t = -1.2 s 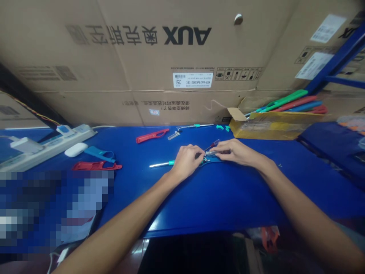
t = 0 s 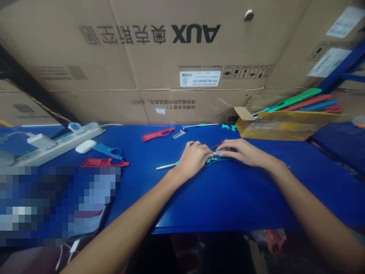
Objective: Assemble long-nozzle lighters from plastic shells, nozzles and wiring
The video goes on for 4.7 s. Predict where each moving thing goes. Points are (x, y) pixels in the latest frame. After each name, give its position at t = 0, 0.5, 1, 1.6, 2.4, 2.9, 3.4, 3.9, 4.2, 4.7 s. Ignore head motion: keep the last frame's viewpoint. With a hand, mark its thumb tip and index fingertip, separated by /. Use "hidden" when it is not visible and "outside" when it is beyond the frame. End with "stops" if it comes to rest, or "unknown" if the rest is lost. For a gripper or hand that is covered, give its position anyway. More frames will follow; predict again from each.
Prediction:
left hand: (212, 154)/(213, 157) (217, 167)/(214, 157) (216, 167)/(216, 156) (214, 166)/(214, 156) (215, 166)/(213, 154) (214, 166)/(214, 156) (213, 166)/(212, 158) (201, 164)/(202, 150) (198, 164)/(200, 158) (199, 162)/(199, 160)
right hand: (219, 154)/(215, 154) (220, 153)/(216, 155) (221, 155)/(216, 155) (219, 156)/(214, 155) (219, 155)/(213, 155) (218, 155)/(213, 157) (217, 156)/(214, 156) (217, 156)/(212, 154) (212, 162)/(203, 156) (210, 163)/(205, 159)

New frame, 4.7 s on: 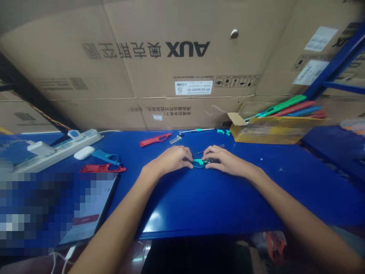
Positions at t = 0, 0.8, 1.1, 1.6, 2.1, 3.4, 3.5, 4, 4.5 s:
blue lighter body with long metal nozzle: (198, 163) (191, 162) (192, 163) (192, 163) (192, 163) (195, 163) (194, 163) (194, 159) (201, 152)
blue plastic shell half: (106, 157) (106, 157) (102, 153) (138, 133) (196, 145) (201, 162) (201, 162) (197, 158) (205, 152)
left hand: (194, 166)/(195, 164) (144, 141)/(140, 138) (130, 151)/(128, 147) (138, 147)/(135, 136) (187, 145)/(195, 144) (183, 164)/(184, 162) (182, 164)/(183, 162) (183, 162)/(185, 162) (196, 154)/(194, 152)
right hand: (205, 167)/(201, 163) (196, 167)/(197, 162) (197, 161)/(194, 157) (204, 154)/(200, 151) (208, 149)/(199, 135) (209, 166)/(209, 161) (209, 166)/(209, 160) (207, 161)/(198, 155) (210, 154)/(206, 152)

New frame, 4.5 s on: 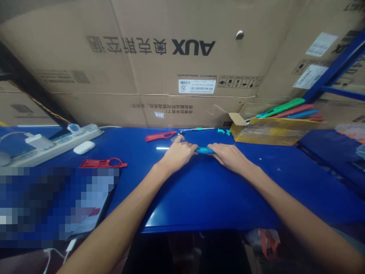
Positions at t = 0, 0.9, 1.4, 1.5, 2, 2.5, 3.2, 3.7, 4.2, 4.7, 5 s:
blue lighter body with long metal nozzle: (202, 151) (206, 146) (207, 147) (208, 147) (209, 153) (210, 152) (211, 149) (204, 164) stops
blue plastic shell half: (206, 151) (214, 148) (216, 148) (217, 148) (215, 154) (215, 152) (220, 149) (217, 170) (214, 168) stops
tiny silver screw: (279, 171) (279, 171) (279, 171) (279, 171) (279, 171) (279, 171) (279, 171) (279, 171) (280, 170) (266, 169) (262, 167)
left hand: (197, 152)/(194, 150) (193, 149)/(195, 138) (191, 144)/(192, 142) (195, 146)/(194, 139) (201, 154)/(200, 152) (203, 152)/(202, 157) (201, 151)/(208, 146) (212, 158)/(198, 165) (210, 158)/(205, 155) (218, 177)/(215, 160) (215, 174)/(212, 161)
right hand: (210, 153)/(207, 151) (213, 152)/(218, 152) (212, 154)/(218, 155) (212, 154)/(219, 154) (209, 157)/(213, 156) (211, 158)/(215, 155) (217, 149)/(215, 144) (293, 171)/(290, 173) (283, 172)/(280, 171) (266, 168)/(264, 170) (262, 168)/(259, 166)

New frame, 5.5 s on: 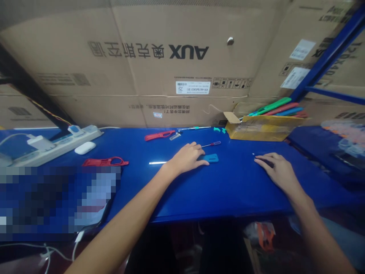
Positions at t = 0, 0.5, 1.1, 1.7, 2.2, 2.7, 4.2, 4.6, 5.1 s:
blue lighter body with long metal nozzle: (196, 160) (197, 160) (187, 156) (188, 156) (188, 155) (188, 155) (191, 154) stops
blue plastic shell half: (208, 158) (208, 159) (199, 153) (201, 154) (200, 153) (200, 152) stops
tiny silver screw: (255, 158) (233, 153) (204, 147) (205, 149) hidden hidden hidden hidden hidden
left hand: (210, 165)/(204, 156) (211, 165)/(205, 156) (200, 159)/(195, 153) (200, 158)/(197, 152) (200, 157)/(197, 152) (201, 157)/(197, 152) (203, 155)/(199, 150) stops
right hand: (258, 158)/(256, 159) (254, 161)/(248, 163) (205, 150)/(207, 151) (206, 151)/(205, 153) (210, 173)/(209, 171) (207, 160)/(207, 161) (210, 143)/(209, 146) (207, 146)/(206, 149) (210, 147)/(205, 149)

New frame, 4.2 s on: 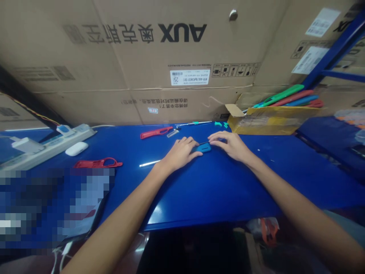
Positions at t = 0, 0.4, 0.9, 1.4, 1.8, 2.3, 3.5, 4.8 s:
blue plastic shell half: (202, 148) (201, 148) (202, 149) (202, 149) (202, 149) (201, 149) (207, 155) (208, 155)
small red-handled screwdriver: (207, 142) (207, 142) (207, 142) (207, 142) (207, 142) (203, 140) (227, 130) (219, 134)
left hand: (203, 154)/(199, 147) (203, 154)/(199, 148) (203, 154)/(199, 148) (203, 154)/(199, 148) (203, 154)/(200, 148) (202, 155)/(199, 148) (209, 159)/(213, 152) (210, 158)/(213, 152)
right hand: (211, 141)/(209, 144) (207, 143)/(207, 146) (211, 145)/(206, 147) (209, 147)/(203, 148) (210, 149)/(203, 148) (209, 147)/(203, 143) (225, 125)/(228, 131) (217, 132)/(214, 117)

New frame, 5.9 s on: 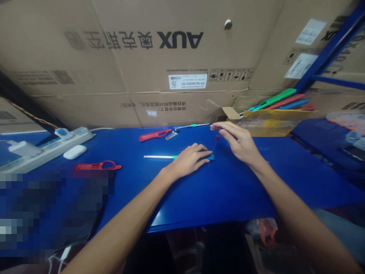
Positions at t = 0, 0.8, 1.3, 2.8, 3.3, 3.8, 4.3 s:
blue plastic shell half: (208, 158) (197, 156) (197, 156) (208, 160) stops
small red-handled screwdriver: (217, 140) (217, 139) (218, 139) (223, 144) (224, 142) stops
left hand: (211, 161)/(214, 155) (149, 159)/(148, 135) unknown
right hand: (219, 131)/(211, 127) (220, 134)/(209, 124) (221, 132)/(211, 123) (225, 138)/(214, 127) (224, 139)/(216, 129) (222, 138)/(214, 128) (225, 136)/(214, 126)

